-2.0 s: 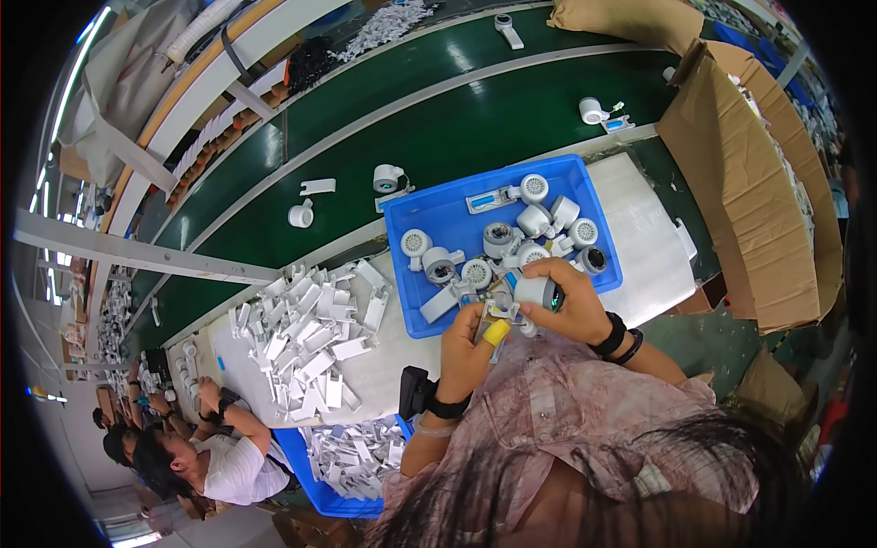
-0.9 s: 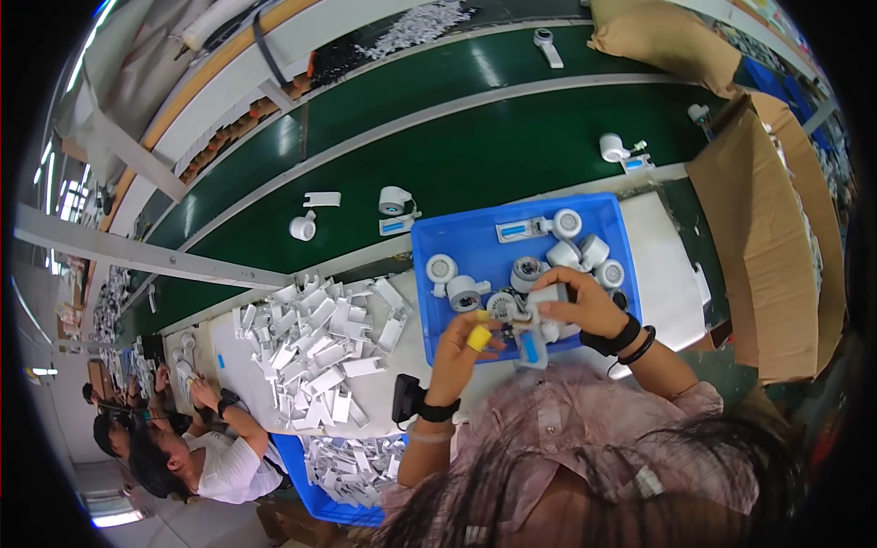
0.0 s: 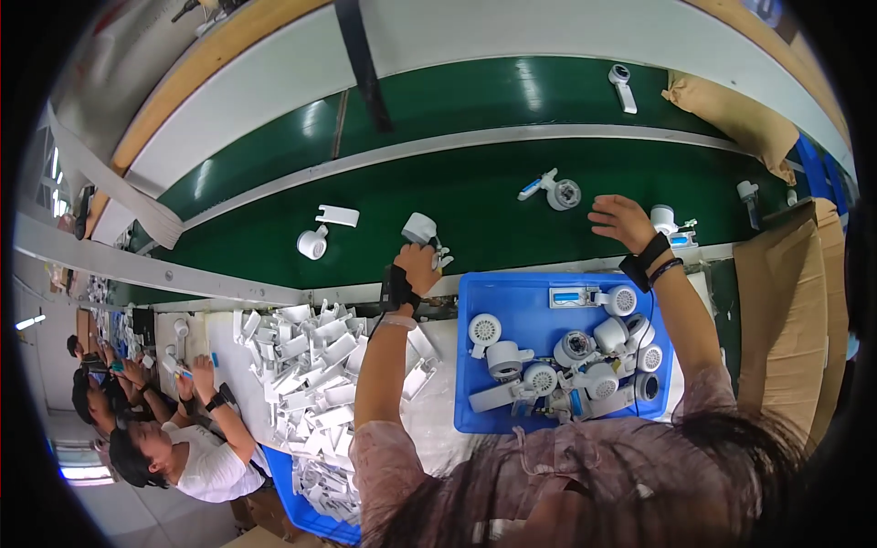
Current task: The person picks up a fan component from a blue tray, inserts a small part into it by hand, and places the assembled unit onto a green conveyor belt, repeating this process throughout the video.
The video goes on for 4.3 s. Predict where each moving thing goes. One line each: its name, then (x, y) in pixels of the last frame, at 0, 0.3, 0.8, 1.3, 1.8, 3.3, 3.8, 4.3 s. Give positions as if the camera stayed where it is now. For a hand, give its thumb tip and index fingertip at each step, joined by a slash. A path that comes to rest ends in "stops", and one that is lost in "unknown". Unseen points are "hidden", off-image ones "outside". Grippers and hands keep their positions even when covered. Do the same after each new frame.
white mini fan assembly with blue battery: (423, 237) (425, 255) (576, 449) (615, 461) (600, 462) stops
left hand: (430, 270)/(428, 253) (423, 268)/(422, 250) (542, 440)/(562, 419) (560, 430)/(572, 399) (575, 437)/(585, 405) (586, 452)/(599, 425) stops
right hand: (602, 202)/(594, 201) (605, 264)/(595, 264) (576, 411)/(562, 393) (609, 443)/(595, 429) (594, 448)/(591, 447) (602, 446)/(608, 449) stops

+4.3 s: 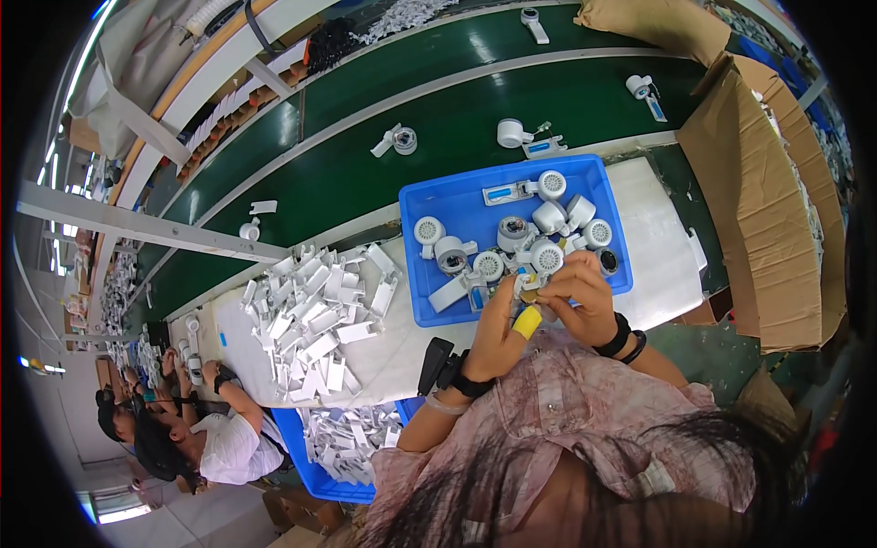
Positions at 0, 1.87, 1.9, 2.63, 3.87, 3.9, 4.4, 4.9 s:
white mini fan assembly with blue battery: (530, 289) (540, 288) (540, 288) (540, 280) (485, 103) stops
white mini fan assembly with blue battery: (522, 138) (522, 138) (522, 138) (522, 138) (447, 152) (448, 151) (467, 125) (559, 245)
left hand: (528, 311)/(532, 281) (519, 313)/(514, 299) (519, 313)/(515, 299) (518, 310)/(515, 295) (483, 183)/(475, 171) (485, 184)/(475, 172) (470, 150)/(463, 149) (536, 246)/(526, 213)
right hand: (545, 300)/(545, 292) (540, 293)/(541, 274) (541, 294)/(541, 274) (541, 290)/(542, 270) (546, 119)/(543, 121) (548, 123)/(545, 123) (551, 180)/(546, 161) (559, 247)/(555, 253)

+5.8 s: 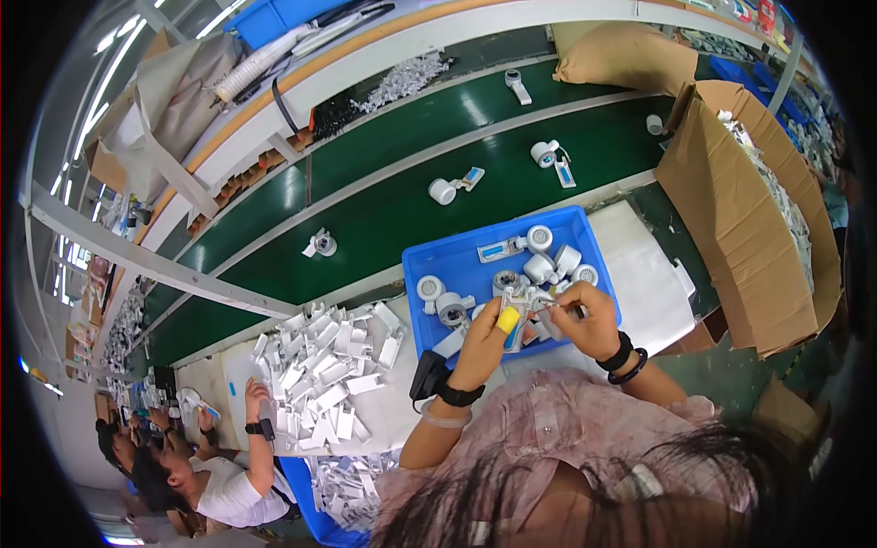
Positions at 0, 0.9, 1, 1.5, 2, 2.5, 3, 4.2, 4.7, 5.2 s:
white mini fan assembly with blue battery: (530, 311) (529, 319) (531, 320) (533, 322) (533, 323) (540, 318) (534, 320) (537, 305) (561, 244) (551, 168)
white mini fan assembly with blue battery: (551, 160) (551, 160) (551, 160) (551, 160) (551, 160) (551, 160) (551, 160) (551, 160) (551, 160) (471, 161)
left hand: (512, 313)/(520, 299) (528, 345)/(530, 312) (529, 345)/(532, 314) (532, 350)/(534, 320) (532, 336)/(539, 327) (531, 337)/(533, 327) (531, 342)/(525, 325) (527, 341)/(527, 325) (494, 267)/(498, 263) (495, 207)/(480, 208)
right hand: (551, 313)/(561, 308) (547, 331)/(548, 326) (547, 332)/(549, 327) (546, 334)/(548, 328) (546, 335)/(548, 329) (556, 323)/(555, 303) (544, 310)/(545, 307) (546, 310)/(547, 302) (566, 234)/(561, 237) (557, 170)/(558, 175)

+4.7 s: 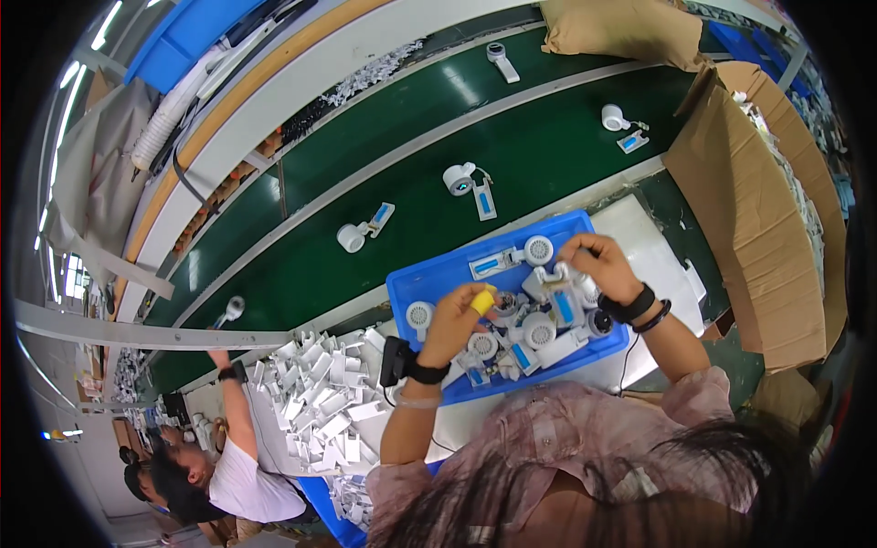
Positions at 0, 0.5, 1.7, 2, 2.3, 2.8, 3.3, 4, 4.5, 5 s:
white mini fan assembly with blue battery: (566, 293) (547, 163) (521, 199) stops
white mini fan assembly with blue battery: (467, 186) (455, 189) (569, 354) (566, 383) (546, 367) (535, 384) (542, 396) stops
left hand: (487, 299)/(492, 289) (485, 204)/(469, 205) (546, 340)/(558, 318) (541, 370)/(552, 346) (542, 358)/(535, 326) (527, 367)/(534, 338) (538, 389)/(540, 355) (544, 397)/(543, 358) stops
right hand: (569, 256)/(564, 259) (554, 160)/(554, 164) (573, 342)/(562, 347) (579, 381)/(568, 376) (571, 350)/(577, 346) (569, 363)/(568, 360) (561, 382)/(561, 383) stops

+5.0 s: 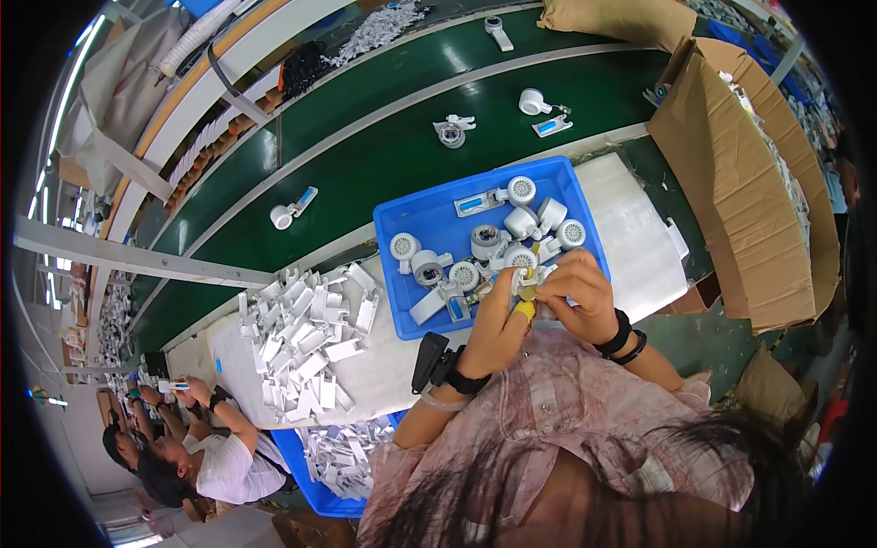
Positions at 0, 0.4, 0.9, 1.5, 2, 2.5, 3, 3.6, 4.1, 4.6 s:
white mini fan assembly with blue battery: (528, 285) (528, 286) (532, 287) (542, 283) (531, 292) (522, 299) (515, 296) (435, 274) (320, 207) (286, 222)
white mini fan assembly with blue battery: (540, 111) (540, 111) (540, 111) (540, 111) (540, 111) (540, 111) (540, 111) (540, 111) (454, 115) (449, 121)
left hand: (524, 308)/(528, 273) (536, 307)/(529, 273) (528, 301)/(529, 277) (545, 303)/(539, 278) (522, 305)/(520, 287) (518, 309)/(521, 293) (514, 306)/(519, 296) (416, 264)/(426, 258) (310, 212)/(311, 213) (337, 226)/(325, 215)
right hand: (543, 297)/(542, 291) (543, 299)/(543, 291) (545, 300)/(544, 297) (545, 272)/(534, 268) (549, 261)/(548, 259) (541, 263)/(542, 260) (532, 265)/(535, 254) (520, 235)/(518, 219) (517, 138)/(498, 135) (496, 145)/(491, 141)

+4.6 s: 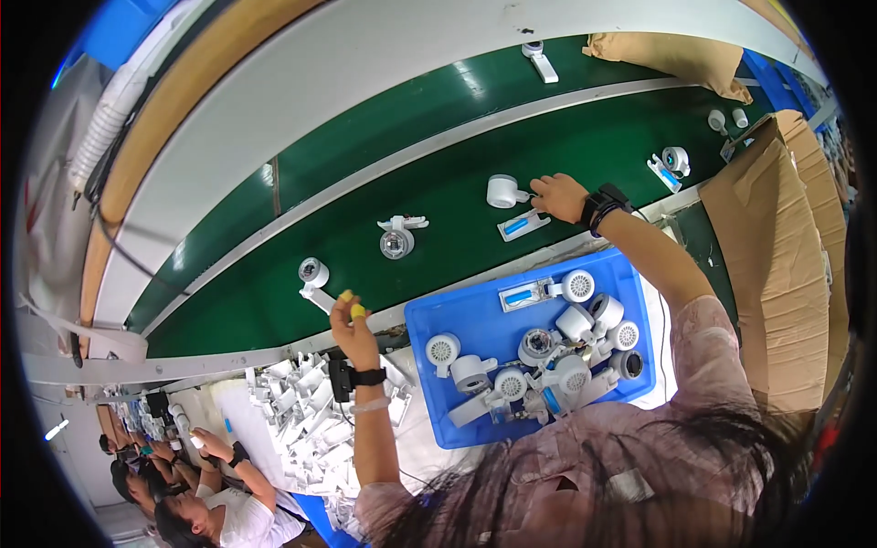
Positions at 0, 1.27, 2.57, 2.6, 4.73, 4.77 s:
white mini fan assembly with blue battery: (513, 204) outside outside outside outside outside
left hand: (359, 306)/(343, 291) (573, 413)/(571, 381) (559, 442)/(565, 411) (560, 445)/(564, 412) (570, 462)/(576, 425) (570, 461)/(576, 425)
right hand: (546, 208)/(540, 203) (597, 465)/(584, 445) (590, 440)/(593, 438) (588, 441)/(592, 439) (587, 453)/(594, 455) (587, 452)/(594, 455)

